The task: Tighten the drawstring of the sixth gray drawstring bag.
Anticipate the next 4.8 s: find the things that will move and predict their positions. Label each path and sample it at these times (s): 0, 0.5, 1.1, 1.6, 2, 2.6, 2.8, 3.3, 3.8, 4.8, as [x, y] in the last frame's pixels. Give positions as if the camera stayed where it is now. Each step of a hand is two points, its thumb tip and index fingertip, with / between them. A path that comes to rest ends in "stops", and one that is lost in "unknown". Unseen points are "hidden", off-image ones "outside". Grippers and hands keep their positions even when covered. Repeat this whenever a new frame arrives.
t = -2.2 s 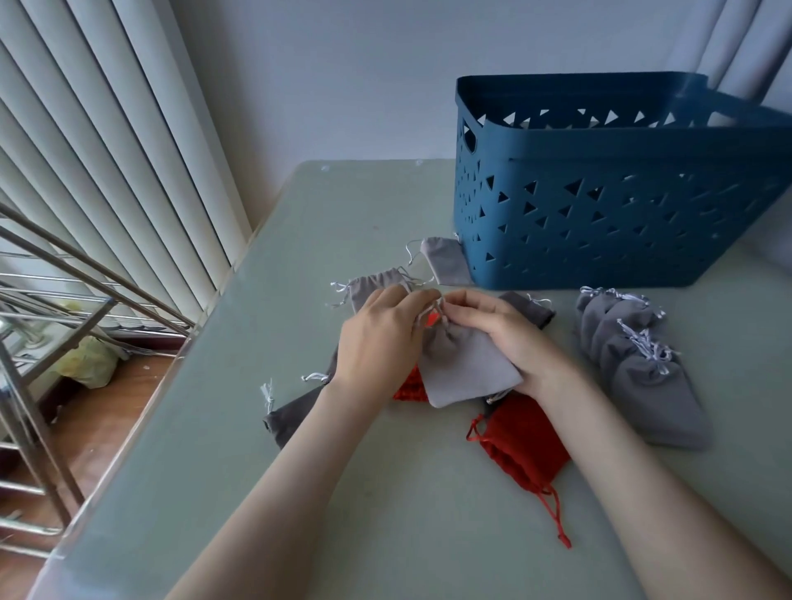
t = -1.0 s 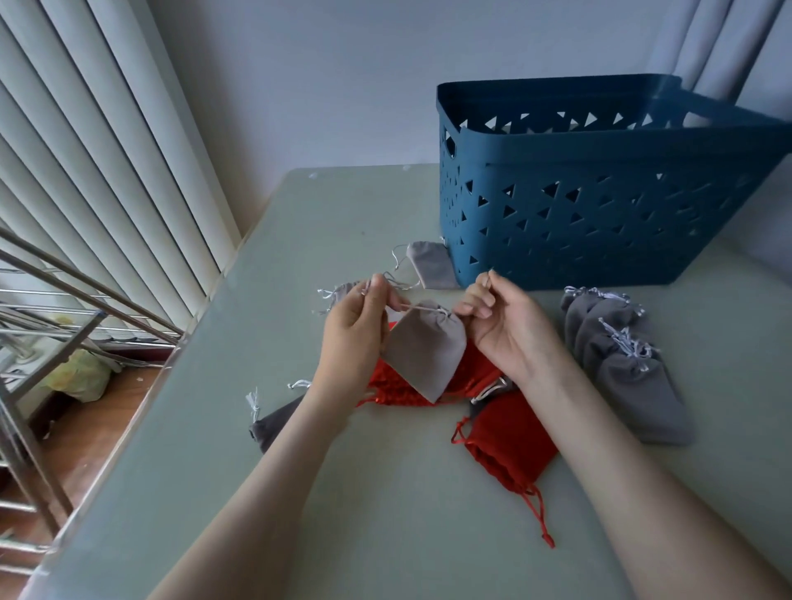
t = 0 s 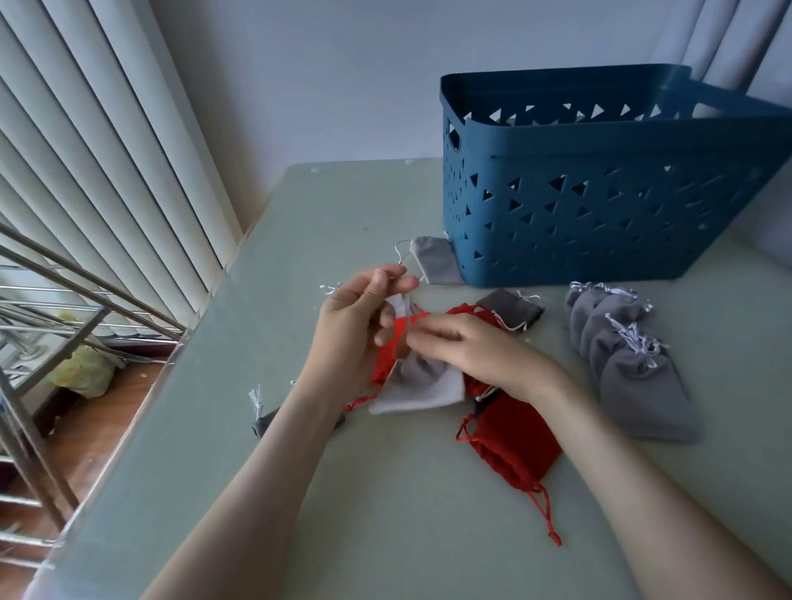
light gray drawstring bag: [421, 381] [429, 377] [444, 373] [454, 386] [437, 362] [442, 379] [442, 381] [438, 374] [443, 374] [434, 365]
left hand: [384, 273]/[406, 276] [408, 304]/[412, 309] [418, 298]/[424, 322] [445, 325]/[432, 336] [412, 292]/[426, 307] [424, 307]/[418, 307] [432, 309]/[431, 317] [418, 309]/[431, 314] [429, 309]/[431, 324] [423, 297]/[429, 311]
right hand: [403, 337]/[396, 350] [416, 320]/[418, 323] [420, 306]/[426, 305] [422, 299]/[420, 304] [421, 304]/[418, 297] [438, 312]/[451, 331] [446, 287]/[444, 316] [422, 321]/[421, 309] [429, 315]/[437, 317] [419, 316]/[419, 316]

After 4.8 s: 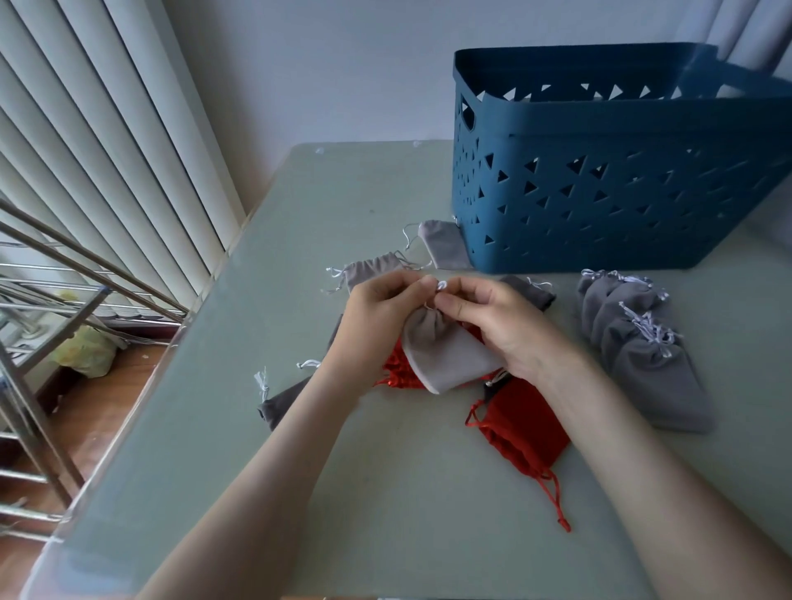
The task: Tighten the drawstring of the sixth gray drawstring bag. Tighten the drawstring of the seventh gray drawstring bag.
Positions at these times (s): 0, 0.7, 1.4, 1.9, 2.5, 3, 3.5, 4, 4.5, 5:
light gray drawstring bag: [444, 350] [447, 366] [449, 360] [446, 360] [453, 355] [451, 311] [572, 367] [674, 413] [686, 415] [686, 415]
left hand: [435, 280]/[441, 294] [437, 300]/[441, 303] [425, 308]/[419, 303] [433, 293]/[433, 293] [429, 296]/[439, 293] [439, 266]/[423, 264] [527, 308]/[508, 300] [627, 385]/[588, 366] [479, 296]/[468, 304] [369, 287]/[351, 298]
right hand: [430, 300]/[430, 300] [436, 314]/[433, 311] [439, 306]/[440, 316] [450, 283]/[434, 295] [452, 287]/[440, 288] [464, 265]/[469, 271] [554, 313]/[551, 289] [671, 389]/[660, 328] [550, 311]/[554, 265] [402, 292]/[408, 264]

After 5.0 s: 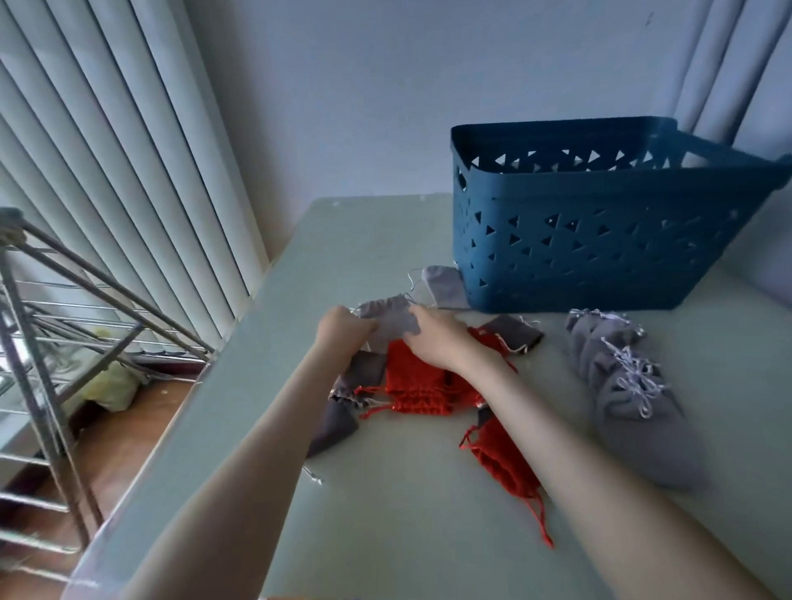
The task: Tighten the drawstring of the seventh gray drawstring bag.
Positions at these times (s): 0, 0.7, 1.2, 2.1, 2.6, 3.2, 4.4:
light gray drawstring bag: [389, 322] [395, 298] [415, 306] [453, 369] [447, 364] [450, 378] [453, 369]
left hand: [376, 324]/[361, 334] [377, 282]/[385, 276] [377, 245]/[402, 259] [409, 317]/[429, 324] [383, 309]/[390, 320] [425, 328]/[443, 347] [433, 322]/[444, 340]
right hand: [405, 329]/[411, 304] [421, 259]/[404, 270] [432, 264]/[415, 256] [463, 299]/[445, 314] [497, 300]/[499, 310] [437, 323]/[435, 324] [449, 317]/[445, 319]

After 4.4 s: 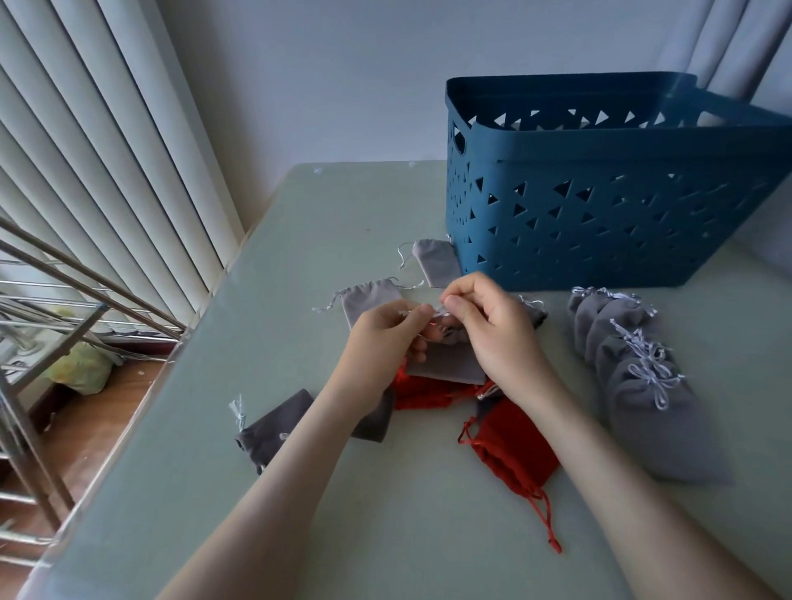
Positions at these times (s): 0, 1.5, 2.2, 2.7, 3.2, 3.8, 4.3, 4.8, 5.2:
light gray drawstring bag: [448, 354] [441, 393] [442, 329] [441, 341] [453, 372] [471, 378] [438, 365] [447, 383] [452, 373]
left hand: [428, 305]/[440, 325] [428, 304]/[417, 311] [369, 279]/[371, 292] [429, 272]/[428, 278] [441, 293]/[441, 308] [457, 322]/[460, 340] [436, 298]/[451, 316] [439, 316]/[434, 299] [436, 309]/[447, 311]
right hand: [445, 298]/[442, 301] [433, 306]/[424, 313] [504, 270]/[499, 272] [438, 298]/[431, 297] [447, 296]/[451, 295] [441, 304]/[447, 304] [436, 299]/[428, 322] [469, 286]/[483, 323] [449, 309]/[437, 308]

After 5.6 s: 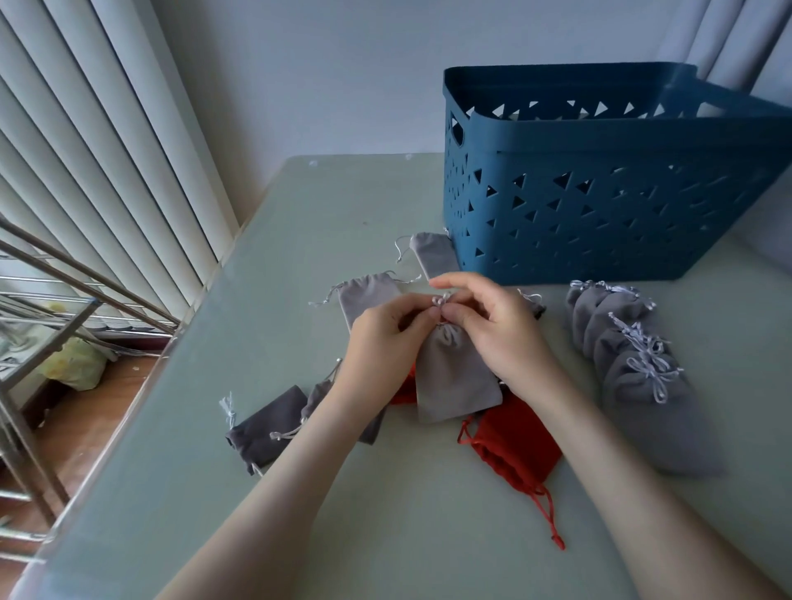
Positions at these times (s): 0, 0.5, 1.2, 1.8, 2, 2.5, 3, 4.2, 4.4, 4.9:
light gray drawstring bag: [453, 372] [456, 375] [449, 376] [454, 374] [460, 379] [451, 380] [459, 384] [458, 374] [440, 367] [437, 345]
left hand: [438, 308]/[454, 304] [434, 295]/[435, 320] [438, 302]/[448, 314] [449, 294]/[456, 303] [447, 303]/[455, 307] [440, 309]/[446, 316] [436, 319]/[431, 321] [428, 316]/[422, 318] [431, 310]/[424, 314] [418, 293]/[410, 295]
right hand: [439, 304]/[429, 280] [435, 302]/[449, 311] [434, 310]/[435, 307] [450, 302]/[433, 311] [452, 313]/[451, 326] [441, 323]/[442, 321] [442, 320]/[439, 315] [436, 311]/[429, 310] [438, 307]/[435, 310] [450, 285]/[446, 294]

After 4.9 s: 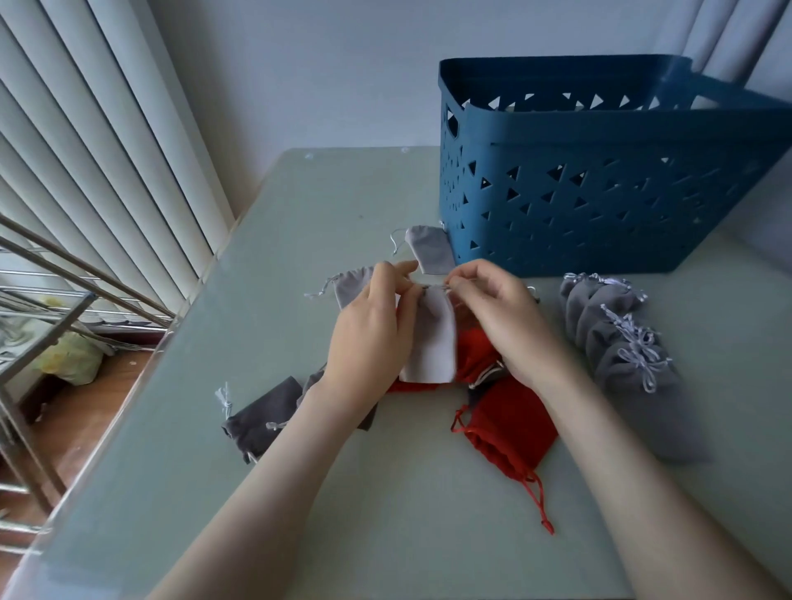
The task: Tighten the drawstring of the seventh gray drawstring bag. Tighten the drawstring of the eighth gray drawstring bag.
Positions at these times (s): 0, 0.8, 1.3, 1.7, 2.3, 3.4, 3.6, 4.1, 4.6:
light gray drawstring bag: [431, 336] [658, 420] [652, 413] [669, 423] stops
light gray drawstring bag: [354, 289] [354, 289] [354, 289] [354, 289] [370, 290] [441, 335] [434, 338] [429, 332] [434, 353]
left hand: [412, 284]/[404, 286] [660, 424]/[602, 398] [621, 376]/[584, 365] [507, 310]/[484, 319] [350, 288]/[341, 287] [396, 270]/[429, 282] [378, 262]/[421, 279] [349, 268]/[374, 281] [402, 293]/[429, 314]
right hand: [444, 276]/[440, 286] [644, 383]/[639, 371] [632, 381]/[645, 324] [536, 327]/[530, 283] [397, 287]/[393, 261] [458, 270]/[442, 286] [465, 263]/[435, 282] [488, 267]/[480, 278] [451, 277]/[452, 284]

